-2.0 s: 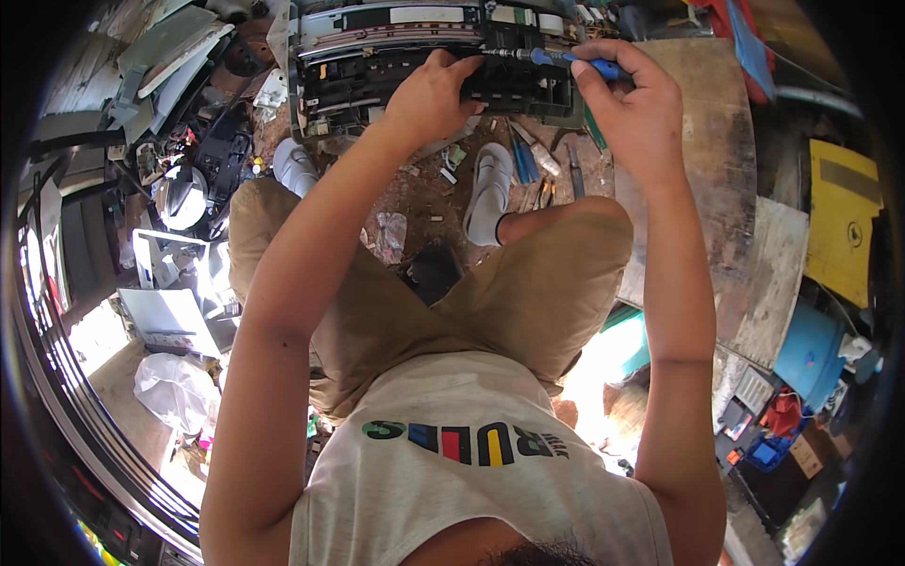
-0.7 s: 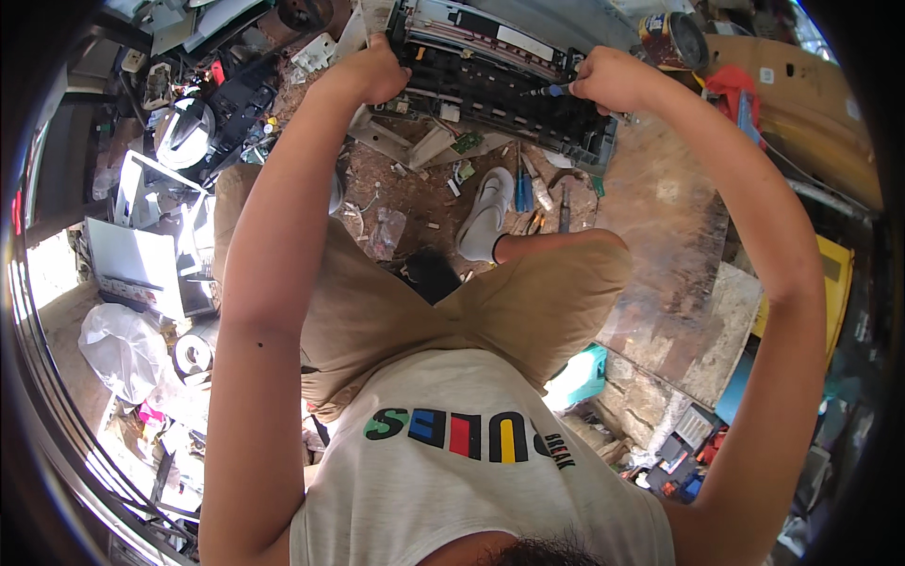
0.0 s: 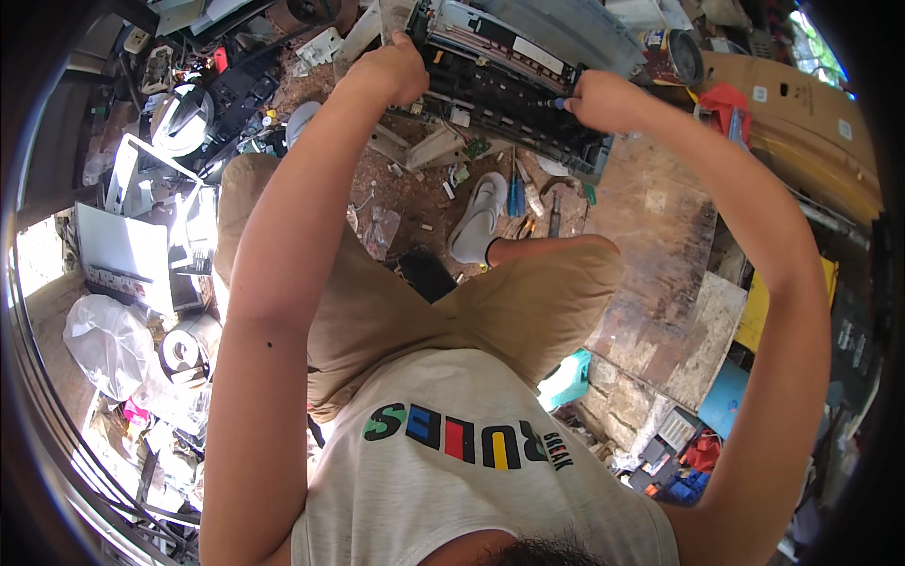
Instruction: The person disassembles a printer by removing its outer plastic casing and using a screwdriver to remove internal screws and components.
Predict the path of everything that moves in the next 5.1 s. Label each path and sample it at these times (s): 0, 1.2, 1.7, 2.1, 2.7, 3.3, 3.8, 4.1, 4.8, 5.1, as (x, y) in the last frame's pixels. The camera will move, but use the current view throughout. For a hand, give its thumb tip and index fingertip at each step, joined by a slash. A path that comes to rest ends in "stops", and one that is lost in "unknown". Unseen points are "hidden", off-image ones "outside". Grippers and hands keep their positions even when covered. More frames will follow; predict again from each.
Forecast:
blue-handled screwdriver: (564, 103) (570, 99) (566, 98) (571, 96) (581, 102) (549, 89) (534, 84) (518, 75) stops
left hand: (411, 70)/(389, 32) (416, 69)/(387, 31) (414, 68)/(385, 30) (414, 69)/(387, 31) (455, 74)/(429, 47) (446, 102)/(442, 83) (404, 56)/(377, 40) (415, 71)/(382, 68) (402, 68)/(384, 66) (407, 66)/(386, 60)
right hand: (571, 108)/(578, 109) (577, 100)/(571, 79) (573, 94)/(571, 64) (577, 97)/(569, 65) (601, 108)/(589, 91) (570, 96)/(561, 78) (551, 89)/(543, 73) (526, 70)/(535, 73) (528, 70)/(543, 76) (512, 76)/(509, 67)

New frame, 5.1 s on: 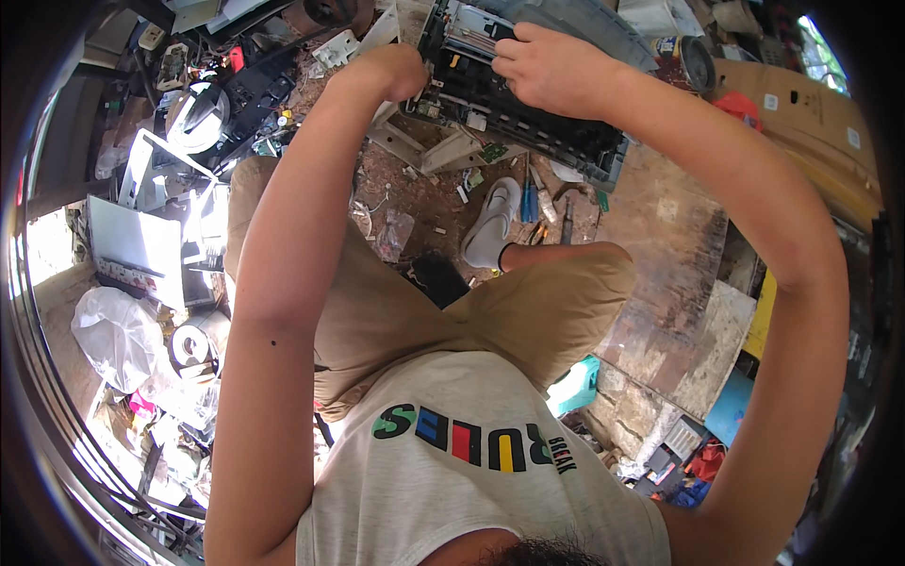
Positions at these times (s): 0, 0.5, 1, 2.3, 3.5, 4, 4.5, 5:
blue-handled screwdriver: (541, 80) (536, 78) (534, 79) (573, 82) (657, 170) stops
opened gray printer: (529, 91) (523, 86) (531, 94) (533, 90) (550, 85) (555, 90) stops
black print-head carriage: hidden hidden hidden hidden (548, 84) (545, 80) (556, 85) (568, 88)
left hand: (426, 71)/(405, 64) (455, 39)/(433, 34) (491, 69)/(493, 50) (499, 90)/(498, 75) (527, 106)/(498, 93) (564, 148)/(592, 125) (564, 154)/(585, 131) (557, 171)/(579, 160)
right hand: (530, 84)/(527, 75) (545, 80)/(555, 68) (539, 75)/(525, 52) (598, 93)/(585, 74) (653, 178)/(652, 160) (660, 175)/(659, 158) stops

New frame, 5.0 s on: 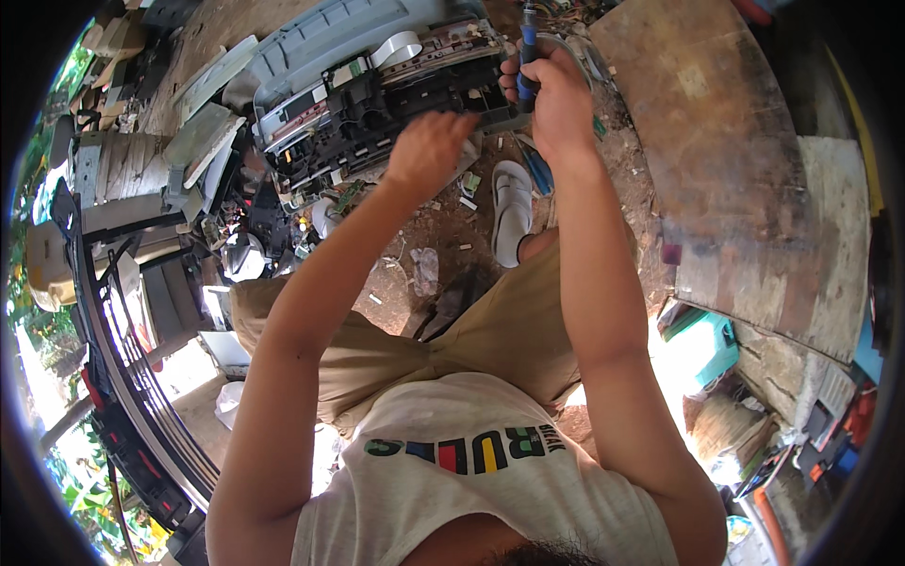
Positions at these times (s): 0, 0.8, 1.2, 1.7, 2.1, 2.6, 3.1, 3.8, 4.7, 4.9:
blue-handled screwdriver: (529, 54) (491, 71) (473, 78) (457, 101) (463, 169) (518, 84) (497, 75) (481, 48) (482, 74) (484, 68)
opened gray printer: (382, 88) (369, 100) (370, 98) (365, 102) (365, 102) (365, 102) (365, 102) (382, 108) stops
left hand: (460, 148)/(469, 120) (285, 150)/(274, 137) (280, 150)/(268, 137) (362, 171)/(354, 150) (400, 198)/(409, 188) (417, 212)/(411, 191) (413, 216)/(408, 191) (278, 170)/(267, 165) (295, 168)/(290, 171) (294, 169)/(288, 172)
right hand: (527, 64)/(516, 45) (496, 72)/(496, 59) (477, 79)/(476, 66) (463, 104)/(463, 87) (478, 177)/(468, 160) (508, 89)/(509, 74) (497, 77)/(496, 63) (475, 60)/(492, 52) (486, 68)/(495, 73) (495, 59)/(500, 50)

